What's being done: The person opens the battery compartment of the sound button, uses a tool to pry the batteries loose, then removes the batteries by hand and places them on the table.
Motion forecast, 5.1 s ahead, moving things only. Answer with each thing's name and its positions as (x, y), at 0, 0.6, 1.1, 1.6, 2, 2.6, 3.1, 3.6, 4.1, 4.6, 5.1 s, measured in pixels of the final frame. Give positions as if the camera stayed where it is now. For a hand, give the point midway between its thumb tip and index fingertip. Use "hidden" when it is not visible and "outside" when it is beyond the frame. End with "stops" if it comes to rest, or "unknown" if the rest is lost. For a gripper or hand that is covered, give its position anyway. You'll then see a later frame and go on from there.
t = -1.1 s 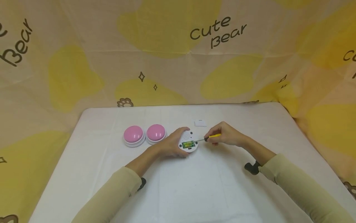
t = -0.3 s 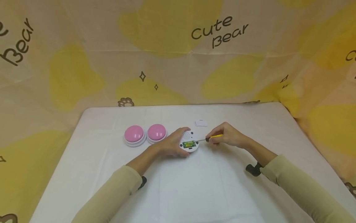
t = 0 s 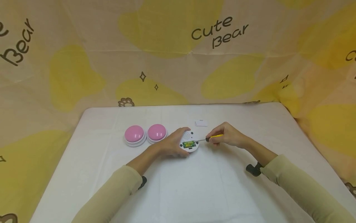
yellow-handled screwdriver: (211, 137) (212, 137) (212, 137) (212, 137) (215, 136) (228, 118) (233, 119) (232, 121) (231, 121) (230, 120) (233, 125)
right hand: (206, 141) (207, 140) (207, 140) (208, 140) (210, 138) (225, 119) (230, 119) (229, 123) (228, 124) (226, 123) (201, 129)

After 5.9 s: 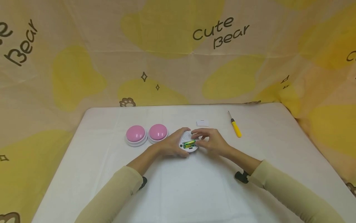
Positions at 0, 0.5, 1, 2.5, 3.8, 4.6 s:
green battery: (189, 142) (190, 143) (189, 143) (202, 123) (203, 127) (204, 128)
right hand: (192, 138) (191, 140) (191, 139) (205, 121) (204, 126) (203, 126)

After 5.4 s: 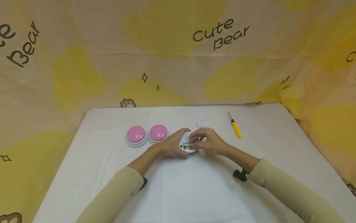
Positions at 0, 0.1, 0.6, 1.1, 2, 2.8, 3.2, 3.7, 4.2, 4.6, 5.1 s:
green battery: (188, 147) (188, 147) (187, 147) (188, 147) (192, 136) (204, 129) stops
right hand: (189, 143) (188, 144) (186, 147) (187, 147) (191, 136) (205, 127) (205, 129) stops

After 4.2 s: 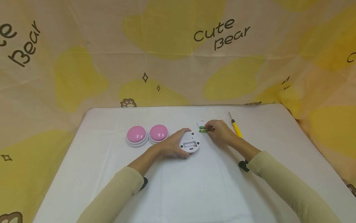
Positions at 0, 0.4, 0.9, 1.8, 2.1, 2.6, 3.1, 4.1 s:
pink and white sound button: (190, 142) (190, 142) (190, 142) (190, 134) (188, 133) (187, 132) stops
left hand: (188, 143) (188, 142) (189, 142) (188, 133) (186, 132) (185, 131) (172, 128) (160, 132)
right hand: (205, 131) (205, 131) (205, 131) (211, 124) (212, 122) (209, 123) (202, 122) (185, 131)

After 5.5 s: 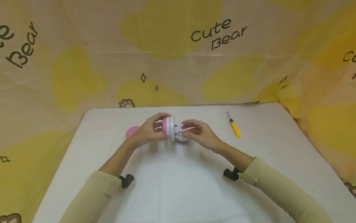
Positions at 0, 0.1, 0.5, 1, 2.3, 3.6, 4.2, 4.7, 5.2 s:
pink and white sound button: (169, 128) (170, 128) (174, 130) (178, 134) (187, 150) (186, 157) stops
white battery cover: hidden hidden hidden hidden (189, 143) (186, 150) stops
left hand: (168, 127) (168, 128) (170, 130) (177, 133) (187, 152) (185, 158) stops
right hand: (181, 130) (181, 130) (181, 130) (182, 130) (188, 145) (184, 152) stops

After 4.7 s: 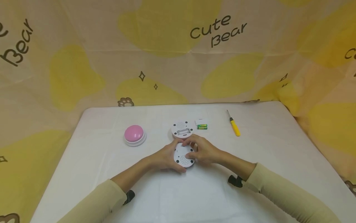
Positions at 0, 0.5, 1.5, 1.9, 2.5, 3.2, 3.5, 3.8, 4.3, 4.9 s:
white battery cover: (185, 148) (184, 149) (184, 149) (184, 149) (184, 150) (184, 150) (184, 150) (184, 151) (184, 150) (198, 136)
right hand: (182, 152) (182, 152) (183, 152) (182, 153) (183, 153) (183, 153) (183, 153) (184, 154) (186, 148) (199, 136)

